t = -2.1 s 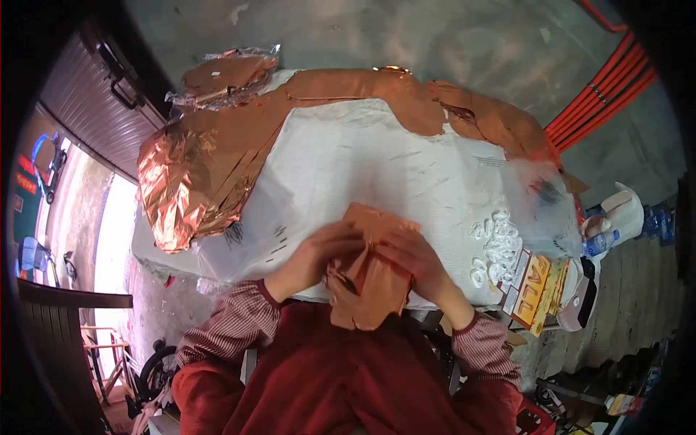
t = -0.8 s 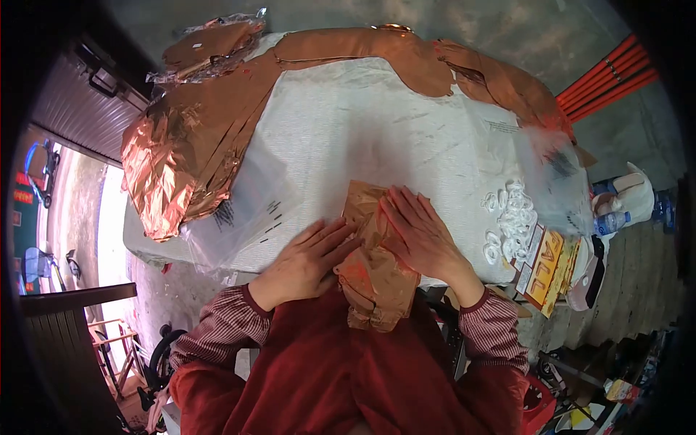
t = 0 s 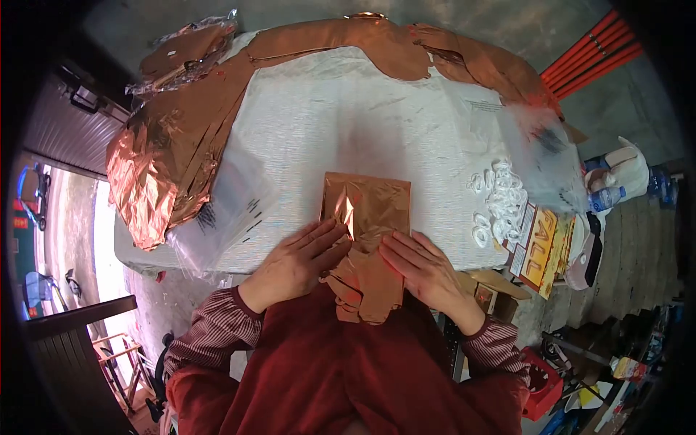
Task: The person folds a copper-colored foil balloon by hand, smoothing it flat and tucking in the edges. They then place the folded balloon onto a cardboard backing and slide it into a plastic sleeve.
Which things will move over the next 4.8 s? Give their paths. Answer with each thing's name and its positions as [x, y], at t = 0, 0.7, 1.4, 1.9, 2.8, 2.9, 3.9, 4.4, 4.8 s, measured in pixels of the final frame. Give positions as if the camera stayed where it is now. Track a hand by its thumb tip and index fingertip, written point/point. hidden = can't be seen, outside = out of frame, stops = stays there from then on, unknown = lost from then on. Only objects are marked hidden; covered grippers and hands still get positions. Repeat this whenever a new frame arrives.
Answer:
copper foil balloon: [367, 246] [365, 245] [366, 250] [365, 250] [366, 212] stops
left hand: [329, 267]/[348, 241] [327, 270]/[344, 244] [362, 226]/[375, 180] [360, 239]/[371, 181] [335, 251]/[338, 236] [339, 236]/[334, 231] [347, 226]/[333, 231] [376, 293]/[372, 248] [334, 285]/[331, 245]
right hand: [400, 272]/[384, 249] [401, 268]/[384, 239] [396, 266]/[383, 242] [396, 266]/[383, 242] [401, 249]/[413, 219] [399, 240]/[419, 208] [363, 269]/[373, 220] stops

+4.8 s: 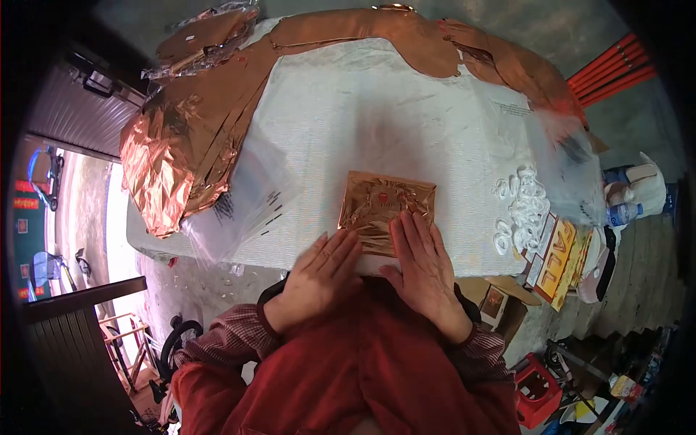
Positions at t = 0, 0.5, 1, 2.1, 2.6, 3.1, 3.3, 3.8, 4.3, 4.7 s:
copper foil balloon: [386, 212] [387, 210] [387, 214] [411, 249] [370, 235] [355, 203] [350, 202] [349, 203] [362, 216] [390, 202]
cardboard backing card: [551, 257] [551, 257] [551, 257] [551, 257] [561, 260] [553, 253] [553, 253] [600, 253] [427, 212] [397, 207]
left hand: [353, 284]/[353, 243] [360, 254]/[357, 247] [376, 250]/[380, 241] [403, 259]/[412, 240] [356, 243]/[361, 217] [338, 209]/[344, 191] [333, 209]/[337, 190] [329, 208]/[334, 188] [338, 226]/[350, 207] [377, 205]/[388, 195]
right hand: [387, 267]/[396, 220] [404, 254]/[400, 223] [413, 255]/[408, 234] [459, 279]/[459, 264] [551, 305]/[554, 291] [539, 300]/[554, 266] [543, 302]/[555, 264] [625, 286]/[626, 266] [402, 146]/[398, 133] [489, 229]/[496, 213]

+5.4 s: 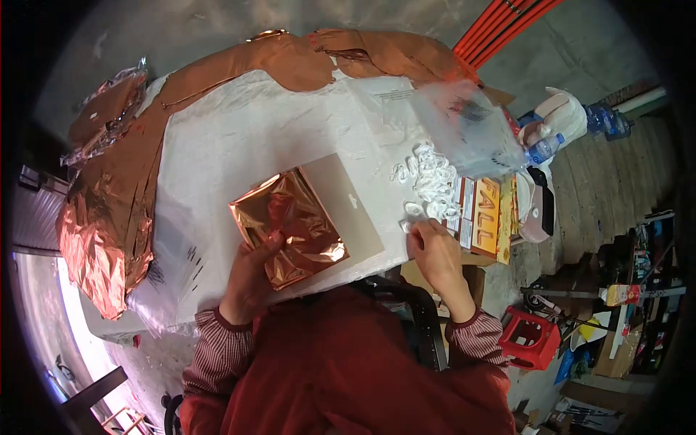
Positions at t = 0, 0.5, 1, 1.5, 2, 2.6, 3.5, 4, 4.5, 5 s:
copper foil balloon: [288, 227] [278, 231] [302, 222] [299, 220] [300, 224] [299, 227] [299, 226] [307, 267] [284, 216] [297, 208]
cardboard backing card: [332, 214] [332, 214] [332, 214] [332, 214] [332, 214] [332, 214] [301, 224] [305, 273] [280, 223] [290, 214]
small white ribbon coil: [408, 225] [325, 214] hidden hidden hidden hidden hidden hidden hidden hidden
left hand: [276, 234]/[286, 220] [265, 236]/[274, 220] [296, 220]/[303, 211] [298, 224]/[299, 211] [300, 244]/[282, 191] [277, 290]/[249, 236] [292, 272]/[275, 252] [261, 266]/[266, 252] [194, 216]/[234, 207] [276, 259]/[268, 234]
right hand: [411, 238]/[418, 233] [349, 211]/[353, 205] [355, 220]/[355, 212] [307, 221]/[312, 183] [297, 237]/[306, 187] [299, 234]/[307, 187] [299, 232]/[309, 185] [289, 218]/[288, 151] [303, 215]/[297, 215] [322, 223]/[315, 212]

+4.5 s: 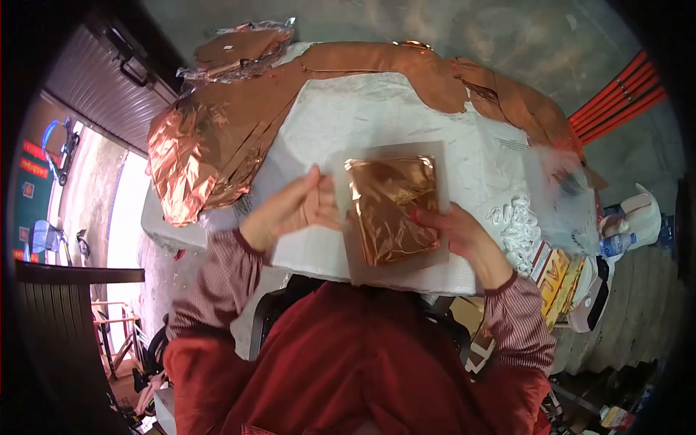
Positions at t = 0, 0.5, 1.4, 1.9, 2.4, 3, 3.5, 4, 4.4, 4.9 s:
copper foil balloon: [394, 209] [405, 207] [400, 216] [404, 216] [403, 218] [401, 221] [399, 226] [397, 228] [399, 241] [397, 227]
cardboard backing card: [394, 212] [403, 209] [401, 212] [407, 213] [406, 217] [402, 220] [397, 226] [395, 228] [396, 241] [393, 228]
left hand: [319, 172]/[353, 182] [369, 242]/[369, 218] [369, 182]/[367, 172] [378, 170]/[382, 175] [376, 175]/[377, 170] [370, 182]/[367, 166] [365, 173]/[370, 175] [365, 191]/[374, 192] [370, 205]/[380, 206] [362, 189]/[373, 188]
right hand: [411, 215]/[404, 213] [421, 229]/[418, 218] [412, 240]/[410, 236] [412, 239]/[408, 237] [409, 240]/[406, 240] [412, 242]/[410, 238] [411, 243]/[409, 239] [413, 236]/[412, 231] [435, 201]/[424, 202] [423, 232]/[417, 225]

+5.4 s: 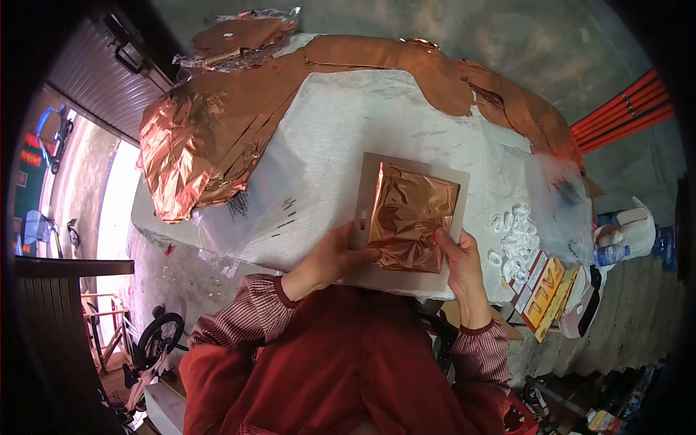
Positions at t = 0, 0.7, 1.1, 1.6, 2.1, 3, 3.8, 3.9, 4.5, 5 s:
copper foil balloon: [411, 219] [427, 215] [441, 233] [443, 269] [442, 268] [442, 289] [434, 259] [433, 260] [422, 253] [426, 249]
cardboard backing card: [409, 222] [423, 219] [436, 238] [439, 276] [439, 276] [440, 296] [431, 264] [430, 264] [419, 256] [422, 252]
clear plastic sleeve: [254, 204] [266, 204] [319, 223] [338, 211] [351, 215] [353, 229] [355, 236] [353, 237] [344, 242] [338, 246]
left hand: [380, 256]/[379, 231] [298, 268]/[287, 224] [321, 289]/[330, 257] [339, 284]/[351, 257] [354, 270]/[362, 239] [346, 271]/[354, 261] [331, 271]/[351, 285] [341, 276]/[361, 291] [346, 283]/[369, 298] [354, 214]/[363, 195]
right hand: [439, 228]/[434, 229] [453, 224]/[447, 225] [467, 240]/[461, 242] [468, 264]/[463, 268] [468, 264]/[463, 267] [466, 284]/[463, 285] [458, 261]/[454, 268] [457, 262]/[453, 270] [444, 263]/[439, 268] [448, 258]/[443, 260]

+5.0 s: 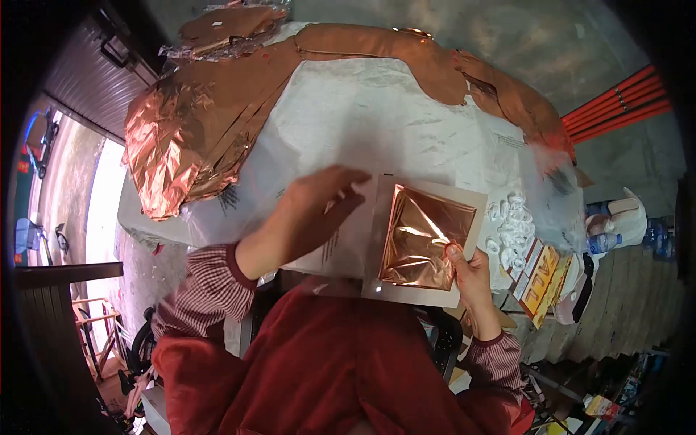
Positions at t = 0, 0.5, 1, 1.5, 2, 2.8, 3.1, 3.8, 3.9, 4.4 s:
copper foil balloon: [425, 238] [431, 240] [428, 251] [435, 253] [427, 248] stops
cardboard backing card: [422, 241] [428, 243] [426, 256] [431, 257] [424, 253] [426, 252] stops
clear plastic sleeve: [340, 237] [346, 234] [346, 242] [349, 243] [345, 255] [346, 257] [348, 254] [357, 245] stops
left hand: [356, 204]/[365, 183] [378, 186]/[393, 172] [380, 203]/[394, 195] [383, 207]/[391, 202] [375, 253]/[392, 247] [383, 254]/[395, 249] [379, 261]/[394, 253] [387, 309]/[400, 300] [384, 309]/[396, 299] [380, 318]/[397, 309]
right hand: [448, 247]/[443, 249] [454, 245]/[447, 248] [453, 253]/[447, 256] [459, 247]/[455, 257] [454, 241]/[450, 252] [451, 244]/[447, 246] stops

